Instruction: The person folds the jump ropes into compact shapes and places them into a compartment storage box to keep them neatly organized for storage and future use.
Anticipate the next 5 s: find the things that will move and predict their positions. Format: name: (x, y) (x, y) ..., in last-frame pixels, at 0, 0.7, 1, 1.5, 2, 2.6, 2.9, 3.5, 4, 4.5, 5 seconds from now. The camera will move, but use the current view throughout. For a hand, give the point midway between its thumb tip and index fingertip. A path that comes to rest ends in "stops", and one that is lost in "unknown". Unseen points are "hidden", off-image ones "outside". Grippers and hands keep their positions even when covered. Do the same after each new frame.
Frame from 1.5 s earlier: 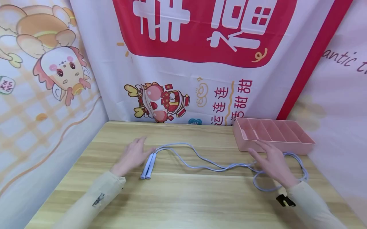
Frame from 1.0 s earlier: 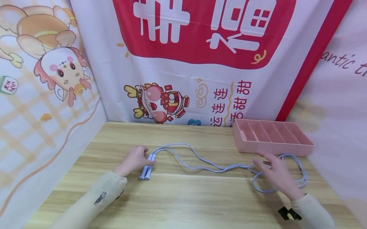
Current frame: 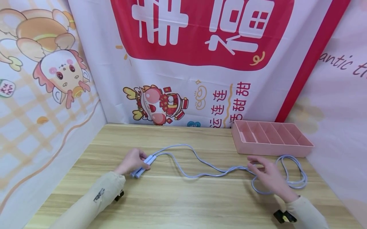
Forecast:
light blue jump rope: (211, 171) (211, 171) (213, 172) (212, 171) (208, 164) (214, 159) (216, 159) (216, 159) (217, 155) stops
left hand: (147, 163) (149, 156) (156, 154) (172, 153) (184, 157) (186, 161) (189, 166) (185, 161) (180, 149) (184, 153) (189, 166)
right hand: (244, 161) (240, 161) (234, 157) (215, 148) (199, 148) (204, 154) (207, 152) (209, 151) (211, 153) (218, 141) (216, 142)

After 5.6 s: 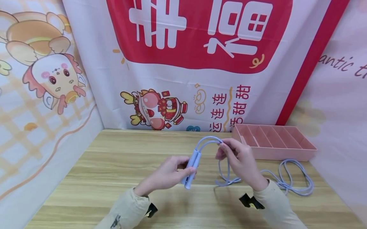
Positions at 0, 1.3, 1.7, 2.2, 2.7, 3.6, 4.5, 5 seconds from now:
light blue jump rope: (220, 162) (211, 162) (204, 164) (201, 165) (200, 165) (187, 156) (187, 163) (188, 164)
left hand: (193, 168) (193, 157) (198, 161) (199, 162) (199, 164) (186, 154) (185, 165) (189, 163)
right hand: (216, 147) (211, 152) (206, 154) (204, 154) (202, 154) (188, 174) (192, 175) (194, 177)

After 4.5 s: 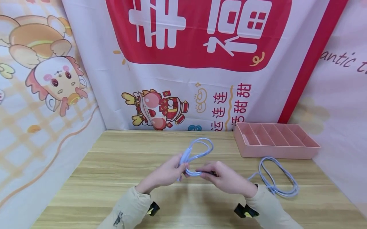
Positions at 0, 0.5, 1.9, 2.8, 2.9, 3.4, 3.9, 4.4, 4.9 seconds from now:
light blue jump rope: (188, 162) (189, 163) (200, 171) (207, 180) (206, 177) (199, 159) (198, 155) (194, 154) (184, 149)
left hand: (187, 164) (190, 162) (196, 169) (202, 183) (202, 178) (196, 160) (195, 153) (193, 156) (183, 150)
right hand: (193, 173) (195, 176) (199, 173) (202, 169) (205, 168) (205, 160) (202, 163) (197, 169) (199, 171)

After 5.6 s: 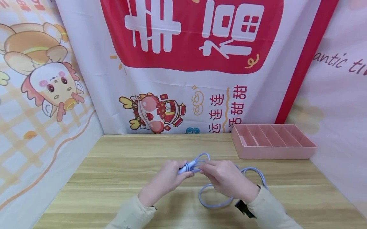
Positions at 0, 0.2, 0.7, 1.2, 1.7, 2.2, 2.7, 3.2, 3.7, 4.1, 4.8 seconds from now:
light blue jump rope: (192, 167) (194, 169) (195, 169) (198, 178) (199, 176) (199, 176) (203, 177) (208, 182) (206, 172) (199, 159) (191, 157)
left hand: (190, 173) (191, 175) (189, 175) (195, 179) (199, 178) (196, 177) (199, 179) (204, 185) (201, 168) (196, 158) (190, 159)
right hand: (196, 171) (196, 172) (198, 171) (197, 172) (197, 171) (197, 171) (199, 169) (204, 166) (201, 165) (198, 167) (193, 174)

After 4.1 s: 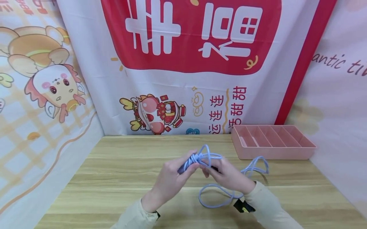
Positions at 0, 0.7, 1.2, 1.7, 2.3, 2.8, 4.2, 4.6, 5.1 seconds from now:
light blue jump rope: (198, 159) (190, 157) (188, 157) (189, 160) (192, 166) (192, 167) (194, 174) (197, 177) (198, 179)
left hand: (195, 159) (189, 159) (187, 158) (189, 160) (190, 172) (188, 172) (185, 175) (188, 176) (188, 179)
right hand: (197, 168) (192, 174) (192, 175) (193, 174) (195, 176) (192, 177) (196, 176) (198, 174) (201, 174)

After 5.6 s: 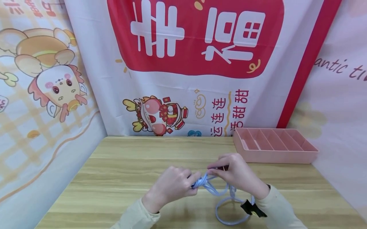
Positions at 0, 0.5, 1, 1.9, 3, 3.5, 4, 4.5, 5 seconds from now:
light blue jump rope: (204, 181) (208, 185) (206, 184) (202, 172) (196, 169) (190, 159) (193, 163) (194, 165) (194, 166)
left hand: (194, 181) (202, 181) (205, 182) (200, 172) (197, 169) (189, 161) (190, 164) (190, 167) (190, 168)
right hand: (205, 171) (206, 172) (207, 172) (204, 174) (204, 173) (205, 170) (203, 173) (200, 174) (196, 176)

